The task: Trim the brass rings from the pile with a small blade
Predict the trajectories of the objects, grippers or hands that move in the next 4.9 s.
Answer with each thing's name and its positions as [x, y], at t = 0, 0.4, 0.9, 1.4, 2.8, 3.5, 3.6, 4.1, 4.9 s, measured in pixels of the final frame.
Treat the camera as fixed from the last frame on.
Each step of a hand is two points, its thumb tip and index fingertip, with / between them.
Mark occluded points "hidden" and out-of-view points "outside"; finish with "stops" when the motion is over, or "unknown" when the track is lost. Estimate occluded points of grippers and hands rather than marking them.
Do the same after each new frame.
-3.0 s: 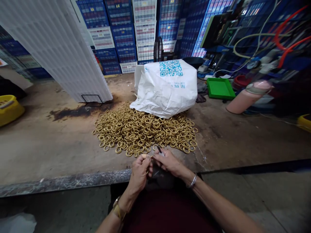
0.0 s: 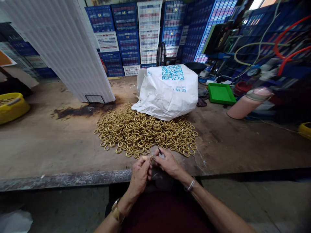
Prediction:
small blade with gray handle: [160, 152] [159, 155] [158, 161] [156, 163] [166, 144] [158, 153] [159, 151] [160, 152] [156, 163]
handful of brass rings: hidden hidden [149, 174] hidden [148, 166] hidden hidden hidden hidden
brass ring: hidden hidden hidden hidden [154, 152] [151, 158] [151, 157] [152, 159] [152, 162]
left hand: [150, 159]/[151, 164] [152, 161]/[152, 168] [151, 160]/[150, 166] [151, 163]/[151, 170] [150, 153]/[149, 151] [153, 157]/[152, 163] [153, 157]/[152, 163] [151, 158]/[152, 162] [152, 160]/[151, 164]
right hand: [154, 157]/[156, 158] [153, 158]/[156, 161] [156, 163]/[157, 166] [158, 164]/[156, 165] [157, 146]/[159, 147] [152, 153]/[153, 155] [152, 153]/[154, 156] [151, 154]/[154, 157] [157, 166]/[154, 167]

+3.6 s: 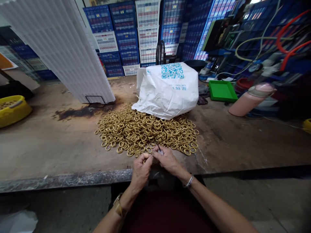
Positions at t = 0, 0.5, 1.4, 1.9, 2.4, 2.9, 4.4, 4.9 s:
small blade with gray handle: [160, 150] [160, 152] [157, 163] [159, 157] [157, 161] [161, 154] [158, 166] [155, 155]
left hand: [153, 157]/[153, 162] [152, 157]/[153, 161] [152, 160]/[152, 164] [154, 194]/[151, 198] [157, 182]/[159, 180] [153, 172]/[154, 163] [154, 162]/[154, 168] [154, 165]/[156, 171]
right hand: [152, 152]/[154, 155] [152, 154]/[155, 156] [158, 165]/[155, 166] [157, 160]/[157, 156] [158, 162]/[156, 159] [155, 162]/[157, 162] [159, 168]/[156, 170] [159, 158]/[156, 158]

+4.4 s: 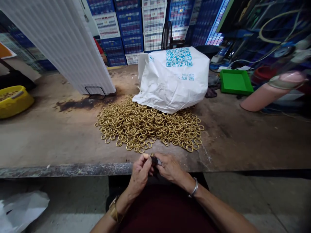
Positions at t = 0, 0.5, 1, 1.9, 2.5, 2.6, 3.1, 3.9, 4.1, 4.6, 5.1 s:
small blade with gray handle: [157, 161] [155, 150] [151, 143] [161, 142] [161, 148] [158, 153] [159, 148] [155, 157] [160, 146] [151, 147] [159, 148]
brass ring: [153, 157] [154, 162] [137, 159] hidden hidden hidden hidden hidden hidden hidden hidden
brass ring: hidden hidden hidden [153, 146] [150, 151] [150, 152] [151, 153] [151, 157] [149, 159] hidden hidden
left hand: [152, 158]/[153, 164] [152, 162]/[154, 167] [136, 156]/[138, 155] [150, 148]/[150, 146] [150, 151]/[148, 149] [150, 152]/[148, 151] [151, 154]/[152, 158] [151, 155]/[151, 161] [148, 158]/[149, 162] unknown
right hand: [158, 163]/[155, 165] [158, 153]/[156, 153] [150, 146]/[151, 143] [157, 144]/[157, 145] [153, 151]/[153, 150] [151, 154]/[150, 151] [151, 151]/[154, 154] [158, 158]/[154, 157] [161, 149]/[158, 145] [151, 151]/[154, 144] [154, 151]/[153, 148]

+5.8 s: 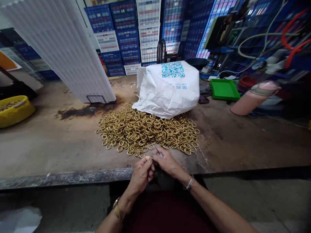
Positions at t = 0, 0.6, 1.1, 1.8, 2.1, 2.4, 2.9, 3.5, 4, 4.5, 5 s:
small blade with gray handle: [159, 153] [160, 156] [156, 161] [152, 147] [152, 146] [156, 149] [157, 153] [158, 151] [154, 162] [150, 154] [147, 148]
handful of brass rings: hidden hidden hidden [144, 172] [141, 170] [142, 169] [143, 171] [145, 173] [145, 178] [145, 183] [136, 173]
brass ring: hidden hidden hidden hidden hidden [152, 152] [148, 159] [149, 158] [148, 160] [149, 164] hidden
left hand: [152, 159]/[153, 166] [150, 158]/[152, 161] [149, 159]/[150, 166] [145, 160]/[146, 166] [141, 158]/[145, 159] [144, 156]/[145, 159] [148, 158]/[148, 161] [148, 159]/[149, 163] [146, 159]/[147, 164] [146, 164]/[147, 171] [138, 162]/[140, 160]
right hand: [153, 156]/[155, 157] [156, 157]/[157, 161] [156, 163]/[153, 166] [153, 151]/[152, 146] [153, 149]/[154, 145] [154, 151]/[154, 151] [150, 155]/[151, 159] [150, 155]/[151, 158] [154, 165]/[151, 168] unknown

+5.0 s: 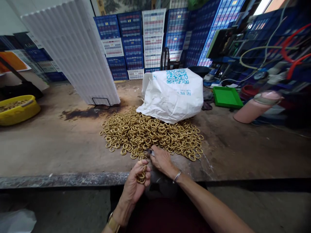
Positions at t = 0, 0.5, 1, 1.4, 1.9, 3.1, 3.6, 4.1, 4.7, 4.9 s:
small blade with gray handle: [151, 152] [158, 154] [151, 155] [161, 150] [165, 153] [160, 161] [155, 153] [150, 148] [162, 151] [164, 151]
handful of brass rings: [141, 177] [144, 172] hidden hidden hidden hidden [150, 173] [142, 172] hidden hidden
brass ring: hidden hidden [147, 162] [156, 159] [157, 157] [157, 161] [155, 161] hidden hidden hidden
left hand: [143, 166]/[144, 164] [146, 161]/[146, 161] [145, 160]/[146, 163] [154, 160]/[156, 156] [156, 159]/[158, 162] [157, 158]/[156, 164] [153, 162]/[153, 169] [143, 161]/[145, 164] [150, 155]/[150, 157] [153, 158]/[151, 156]
right hand: [152, 154]/[152, 152] [156, 155]/[154, 154] [153, 157]/[152, 156] [156, 158]/[157, 156] [159, 154]/[160, 157] [163, 164]/[159, 166] [158, 156]/[155, 153] [151, 150]/[152, 147] [157, 154]/[156, 154] [156, 154]/[156, 154]

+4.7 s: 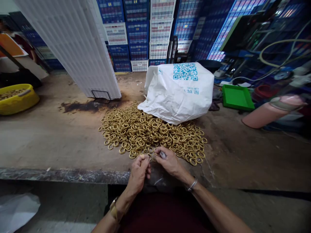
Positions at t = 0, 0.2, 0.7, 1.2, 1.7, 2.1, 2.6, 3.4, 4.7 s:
small blade with gray handle: [162, 154] [164, 154] [163, 157] [165, 161] [159, 174] [158, 175] [158, 152] [163, 164] [165, 159]
handful of brass rings: hidden hidden hidden hidden hidden hidden [146, 191] [146, 179] [150, 182]
brass ring: [154, 157] [155, 160] [156, 166] [156, 172] [155, 174] [154, 176] hidden hidden hidden
left hand: [149, 158]/[149, 159] [152, 161]/[150, 158] [156, 168]/[156, 171] [155, 173]/[154, 177] [154, 173]/[153, 177] [154, 175]/[153, 180] [149, 175]/[149, 182] [150, 166]/[150, 166] [154, 168]/[155, 172]
right hand: [156, 156]/[156, 156] [156, 157]/[156, 156] [154, 160]/[157, 162] [158, 163]/[158, 167] [161, 176]/[158, 178] [161, 178]/[158, 180] [158, 154]/[161, 152] [159, 164]/[158, 163] [158, 163]/[157, 165]

